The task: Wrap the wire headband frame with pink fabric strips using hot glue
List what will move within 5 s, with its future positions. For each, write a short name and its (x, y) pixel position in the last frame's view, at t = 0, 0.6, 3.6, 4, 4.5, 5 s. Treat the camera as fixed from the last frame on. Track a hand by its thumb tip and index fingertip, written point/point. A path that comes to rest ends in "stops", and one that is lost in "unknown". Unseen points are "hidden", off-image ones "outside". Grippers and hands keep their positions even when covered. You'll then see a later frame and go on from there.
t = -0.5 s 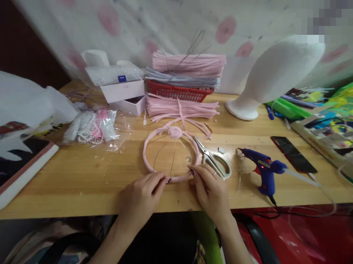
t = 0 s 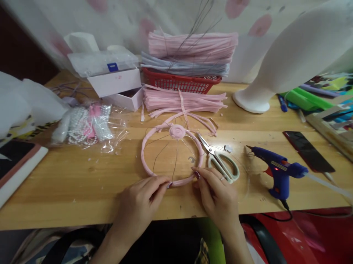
pink-wrapped wire headband frame: (173, 155) (173, 153) (161, 160) stops
single pink fuzzy strip: hidden hidden hidden (154, 63) hidden (158, 243)
right hand: (201, 176)/(192, 172) (201, 177)/(192, 173) (150, 91)/(151, 83) outside unknown

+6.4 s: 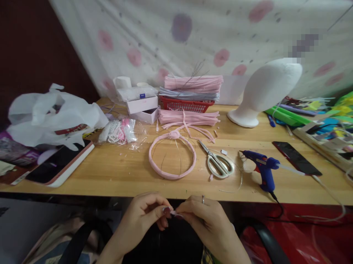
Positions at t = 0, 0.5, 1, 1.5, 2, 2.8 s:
single pink fuzzy strip: (176, 214) (176, 206) (181, 183) (181, 184) (186, 185) (182, 182)
left hand: (170, 206)/(171, 214) (161, 193)/(163, 200) (155, 178)/(156, 168) (165, 181)/(162, 186) (160, 170)/(159, 165) (149, 172)/(152, 171)
right hand: (178, 209)/(173, 217) (180, 207)/(176, 211) (189, 181)/(184, 186) (188, 184)/(184, 189) (197, 182)/(194, 187) (194, 181)/(193, 186)

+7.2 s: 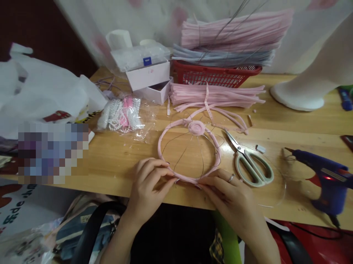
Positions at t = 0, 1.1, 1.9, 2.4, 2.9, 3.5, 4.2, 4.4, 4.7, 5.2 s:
single pink fuzzy strip: (197, 183) (202, 180) (219, 161) (222, 149) (223, 161) (224, 173) (221, 163) (221, 164) (220, 163) (218, 164)
left hand: (173, 174)/(171, 176) (172, 174)/(180, 175) (168, 174)/(179, 174) (167, 173)/(178, 174) (159, 167)/(167, 164) (168, 183)/(164, 163) (175, 178)/(165, 162) (175, 177)/(165, 162) (175, 177)/(165, 166) (174, 178)/(167, 170)
right hand: (202, 182)/(197, 185) (210, 177)/(202, 179) (228, 155)/(216, 149) (219, 152)/(217, 145) (221, 162)/(218, 166) (227, 175)/(220, 171) (222, 164)/(219, 150) (218, 164)/(218, 148) (215, 164)/(215, 150) (214, 164)/(214, 152)

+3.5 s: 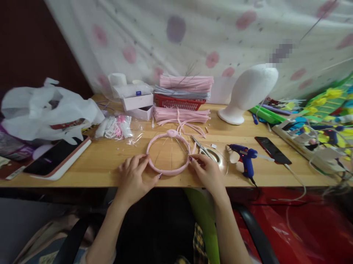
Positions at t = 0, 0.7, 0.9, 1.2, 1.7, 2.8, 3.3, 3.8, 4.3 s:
left hand: (154, 172)/(150, 158) (159, 168)/(151, 157) (159, 167)/(151, 157) (158, 166)/(151, 159) (158, 166)/(153, 161) (162, 166)/(152, 156) (158, 166)/(153, 155) (149, 163)/(153, 159) (157, 162)/(156, 163)
right hand: (191, 158)/(188, 159) (188, 152)/(187, 146) (186, 153)/(186, 145) (185, 154)/(185, 147) (184, 154)/(185, 148) (184, 156)/(185, 148) (184, 156)/(184, 149) (185, 156)/(183, 150) (195, 155)/(193, 150)

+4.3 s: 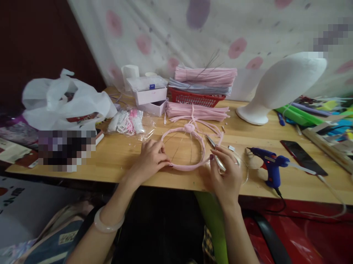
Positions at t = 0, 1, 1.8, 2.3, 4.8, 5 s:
pink-wrapped wire headband frame: (183, 147) (184, 155) (183, 149) (185, 149) (200, 141) (202, 143)
single pink fuzzy strip: (207, 161) (192, 214) (197, 175) (199, 174) (215, 150) (219, 152)
left hand: (169, 161)/(168, 162) (158, 205)/(169, 203) (190, 167)/(189, 179) (186, 161)/(187, 171) (195, 147)/(193, 160) (201, 153)/(198, 166)
right hand: (214, 158)/(210, 152) (194, 175)/(192, 177) (191, 172)/(190, 179) (195, 169)/(190, 173) unknown

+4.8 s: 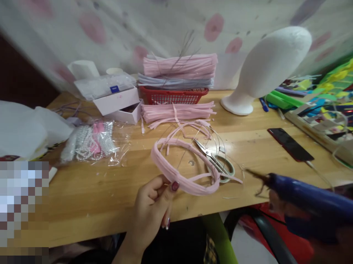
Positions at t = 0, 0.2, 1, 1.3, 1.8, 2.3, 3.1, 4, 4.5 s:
single pink fuzzy strip: (207, 175) (212, 176) (214, 177) (215, 178) (217, 178) (216, 178) (209, 180) (207, 181) (211, 179)
blue hot glue gun: hidden (288, 214) (273, 206) (279, 212) (287, 216) (293, 220) hidden (266, 157) (266, 157)
left hand: (179, 179)/(180, 188) (188, 187)/(187, 198) (194, 190)/(191, 206) (191, 192)/(190, 207) (190, 193)/(190, 200) (189, 193)/(191, 209) (185, 192)/(182, 207) (171, 188)/(172, 195) (173, 183)/(177, 188)

